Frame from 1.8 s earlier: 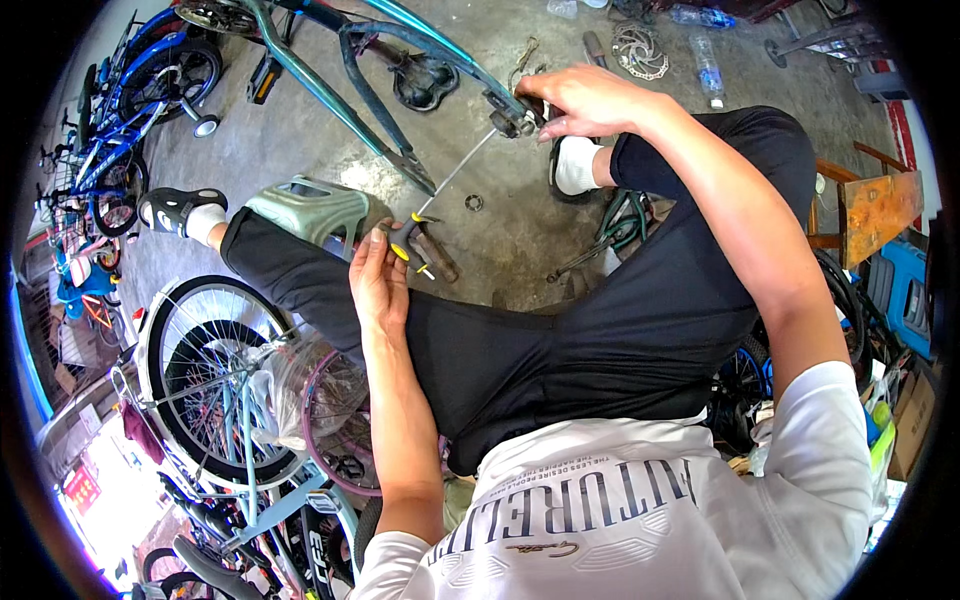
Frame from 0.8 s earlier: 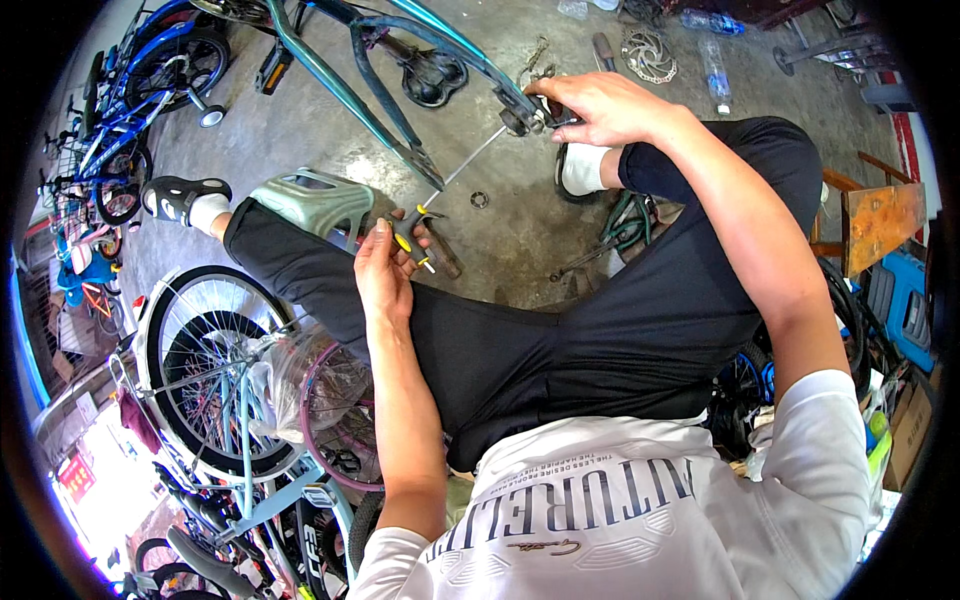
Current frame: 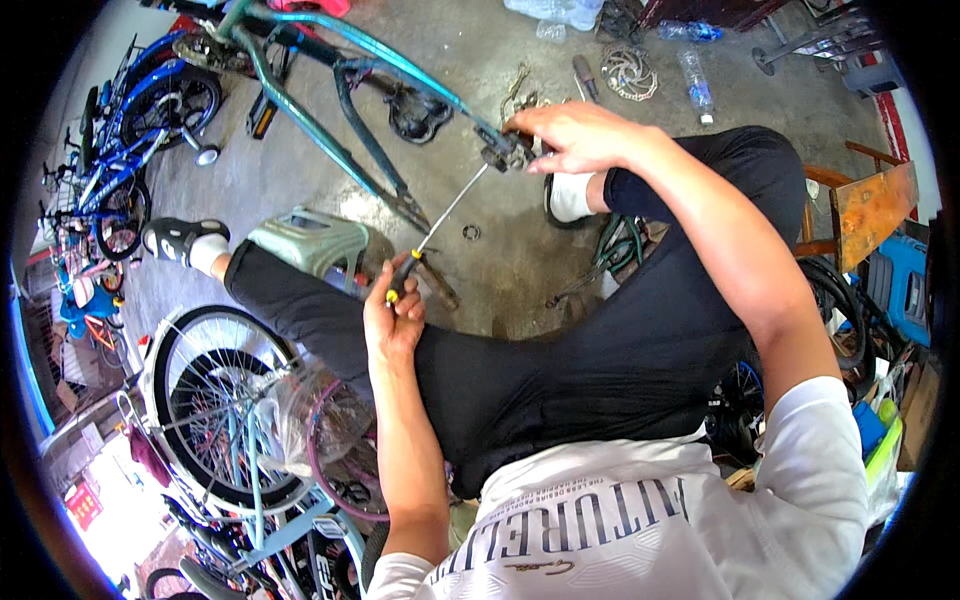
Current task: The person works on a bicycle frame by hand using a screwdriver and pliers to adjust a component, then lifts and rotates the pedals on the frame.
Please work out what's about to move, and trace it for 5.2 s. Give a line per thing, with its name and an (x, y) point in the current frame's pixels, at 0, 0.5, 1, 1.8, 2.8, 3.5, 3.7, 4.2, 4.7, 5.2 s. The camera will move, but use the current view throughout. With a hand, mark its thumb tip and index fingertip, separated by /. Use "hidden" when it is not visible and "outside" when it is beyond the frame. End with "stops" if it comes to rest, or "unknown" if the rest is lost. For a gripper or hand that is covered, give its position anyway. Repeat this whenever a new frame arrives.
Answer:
yellow and black T-handle screwdriver: (417, 253) (418, 254) (419, 257) (418, 257) (243, 381) (573, 218) (593, 198) (499, 219) (491, 225) (476, 218)
left hand: (384, 264)/(401, 253) (384, 265)/(401, 252) (390, 264)/(399, 283) (389, 264)/(404, 267) (298, 380)/(246, 376) (557, 251)/(546, 206) (551, 255)/(536, 224) (521, 237)/(479, 198) (470, 203)/(480, 195) (453, 198)/(485, 189)
right hand: (536, 172)/(512, 130) (534, 175)/(513, 133) (535, 174)/(515, 135) (530, 150)/(507, 129) (535, 107)/(532, 91) (573, 199)/(558, 202) (600, 171)/(588, 176) (507, 233)/(506, 195) (526, 220)/(528, 194) (556, 183)/(555, 164)

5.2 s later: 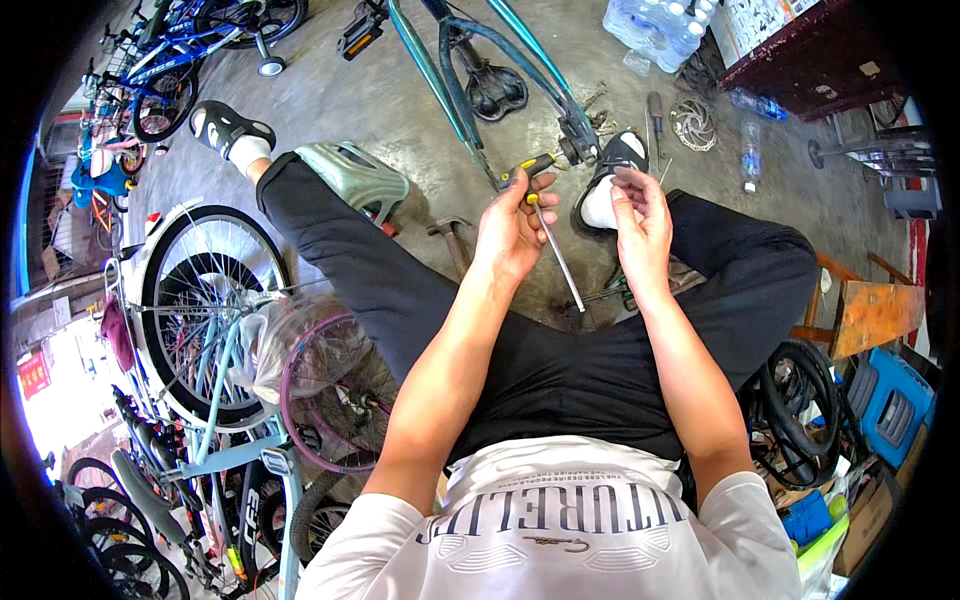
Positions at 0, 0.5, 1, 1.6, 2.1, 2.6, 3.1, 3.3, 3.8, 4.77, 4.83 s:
yellow and black T-handle screwdriver: (533, 199) (537, 206) (534, 199) (524, 187) (530, 196) (528, 197) (529, 196) (529, 196) (519, 215) (589, 222) (589, 223)
left hand: (519, 173)/(548, 177) (551, 202)/(554, 187) (531, 179)/(534, 177) (527, 180)/(517, 165) (530, 175)/(522, 174) (534, 186)/(524, 180) (533, 186)/(523, 178) (532, 184)/(523, 178) (518, 201)/(511, 202) (551, 254)/(546, 232) (550, 259)/(545, 236)
right hand: (616, 191)/(619, 175) (617, 190)/(617, 176) (608, 192)/(609, 180) (601, 194)/(600, 183) (596, 194)/(593, 185) (597, 192)/(595, 185) (595, 194)/(593, 187) (594, 194)/(593, 187) (596, 199)/(594, 195) (609, 185)/(599, 169) (610, 186)/(600, 169)

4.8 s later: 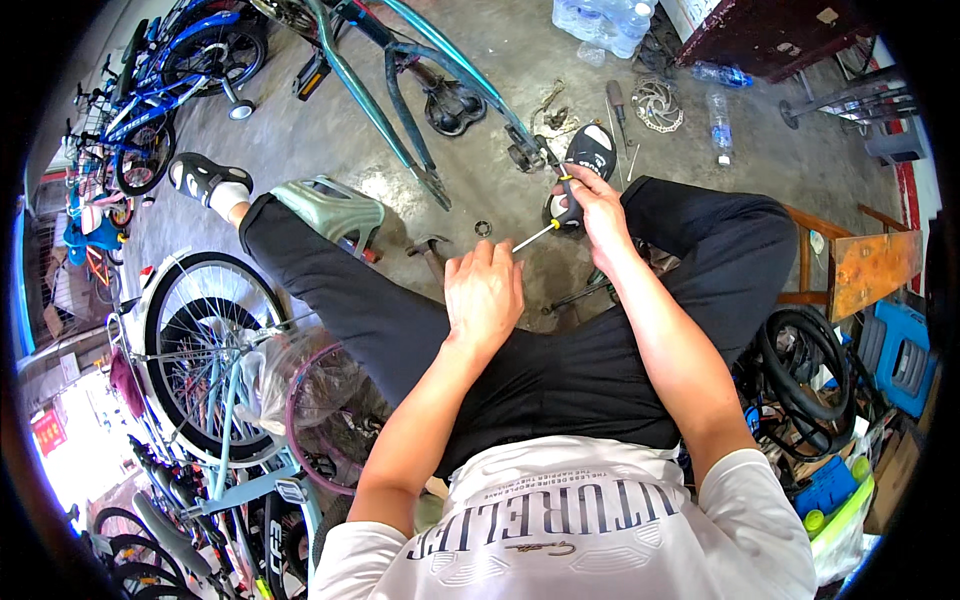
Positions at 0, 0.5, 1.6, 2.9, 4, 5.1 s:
yellow and black T-handle screwdriver: (555, 223) (572, 225) (569, 224) (564, 198) (608, 189) (562, 230)
left hand: (517, 266)/(509, 244) (560, 299)/(554, 265) (527, 284)/(538, 253) (547, 188)/(563, 185) (586, 189)/(608, 177) (562, 205)/(580, 198)
right hand: (571, 183)/(559, 168) (575, 183)/(559, 169) (562, 175)/(557, 169) (575, 186)/(569, 176) (652, 158)/(645, 158) (577, 175)/(581, 168)

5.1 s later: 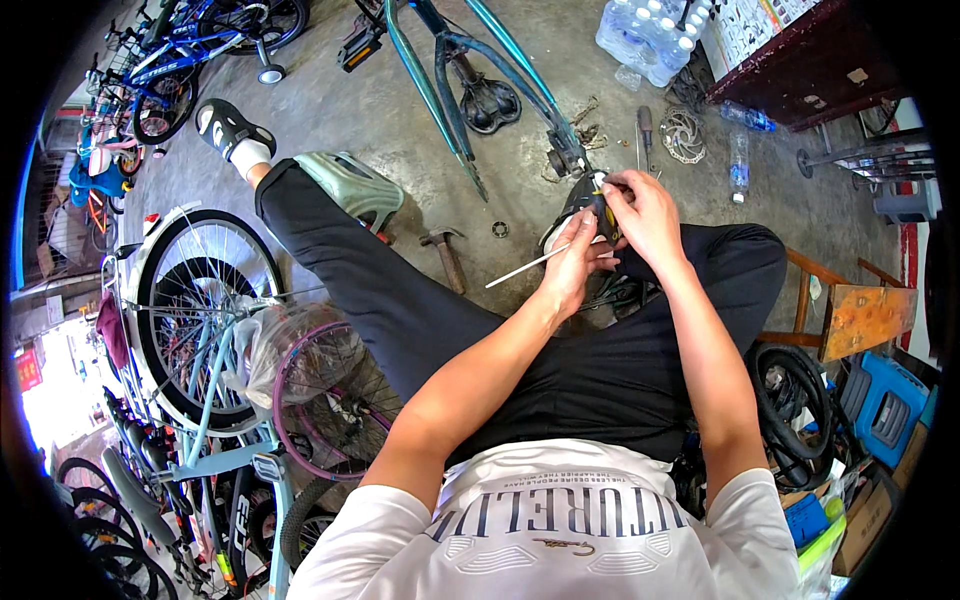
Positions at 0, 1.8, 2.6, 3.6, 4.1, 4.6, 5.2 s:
yellow and black T-handle screwdriver: (585, 240) (526, 253) stops
left hand: (590, 215)/(605, 211) (532, 233)/(551, 240) (534, 233)/(550, 241) (541, 233)/(553, 241) stops
right hand: (610, 189)/(613, 183) (598, 183)/(604, 179) (596, 186)/(600, 181) (601, 165)/(593, 185) (606, 169)/(596, 191) (613, 165)/(595, 186) (600, 170)/(590, 184)

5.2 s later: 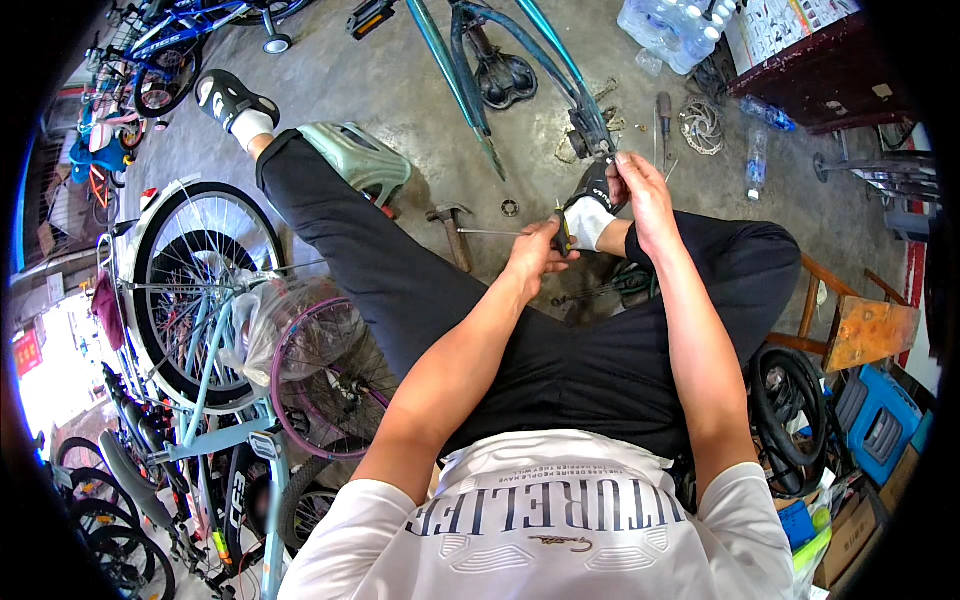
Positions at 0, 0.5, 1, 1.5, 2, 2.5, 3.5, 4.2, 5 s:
yellow and black T-handle screwdriver: (542, 234) (540, 235) (540, 235) (543, 232) (550, 232) (552, 231) (527, 248) (447, 219) (515, 239)
green-handled long-nose pliers: (630, 279) (630, 279) (630, 279) (630, 279) (630, 279) (630, 279) hidden (656, 261) (679, 242)
small thin metal pin: hidden (634, 133) (637, 132) (621, 140) (638, 149) (641, 150) (741, 309) hidden hidden
left hand: (554, 218)/(565, 226) (552, 218)/(564, 229) (554, 219)/(563, 229) (565, 218)/(569, 233) (572, 218)/(574, 229) (576, 218)/(577, 228) (519, 254)/(507, 255) (496, 272)/(491, 256) (497, 272)/(494, 262)
right hand: (620, 156)/(608, 169) (632, 151)/(630, 135) (638, 144)/(637, 137) (628, 148)/(633, 138) (655, 156)/(661, 147) (655, 156)/(662, 145) (732, 306)/(730, 310) (636, 277)/(649, 273) (627, 283)/(627, 276)

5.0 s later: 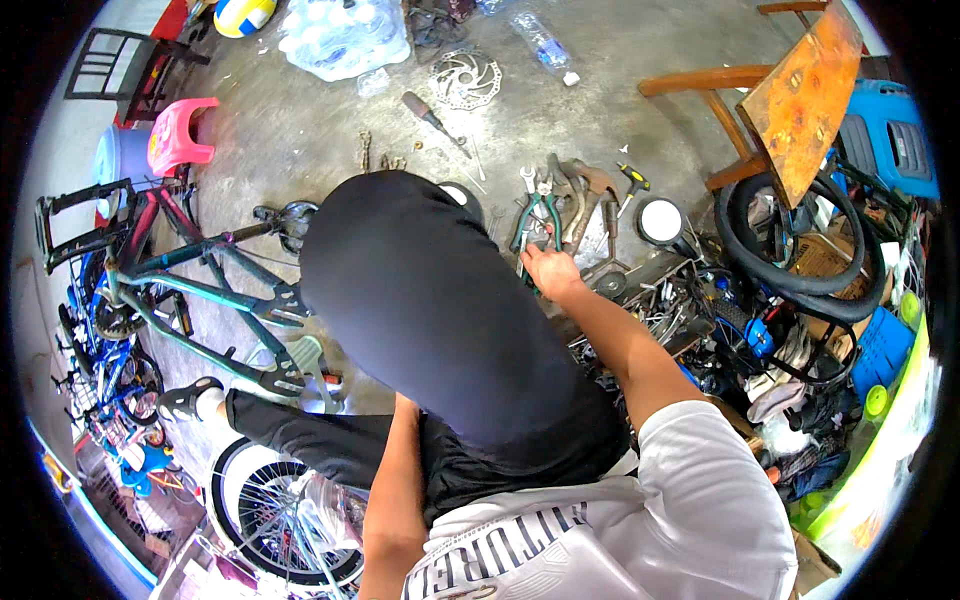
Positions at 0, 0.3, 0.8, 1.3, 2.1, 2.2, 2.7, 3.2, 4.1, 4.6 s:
yellow and black T-handle screwdriver: (406, 341) (426, 333) (338, 426) stops
green-handled long-nose pliers: (537, 204) (539, 224) (545, 591) (362, 468) (335, 366) (333, 363) (330, 361) (332, 354) (342, 353) (341, 352)
small thin metal pin: hidden hidden hidden hidden (343, 278) (340, 284) (340, 297) (337, 302) (338, 308) (338, 311)
left hand: (430, 360)/(425, 350) (425, 342)/(422, 336) (355, 393)/(370, 349) (365, 377)/(374, 367) (355, 374)/(331, 350) (354, 372)/(329, 350) (353, 365)/(324, 350) (350, 359)/(318, 347) (370, 343)/(346, 345) (368, 344)/(345, 346)
right hand: (536, 270)/(533, 264) (553, 242)/(557, 236) (739, 260)/(734, 283) (396, 420)/(363, 434) (345, 290)/(343, 276) (344, 292)/(340, 281) (346, 301)/(337, 296) (347, 305)/(336, 300) stops

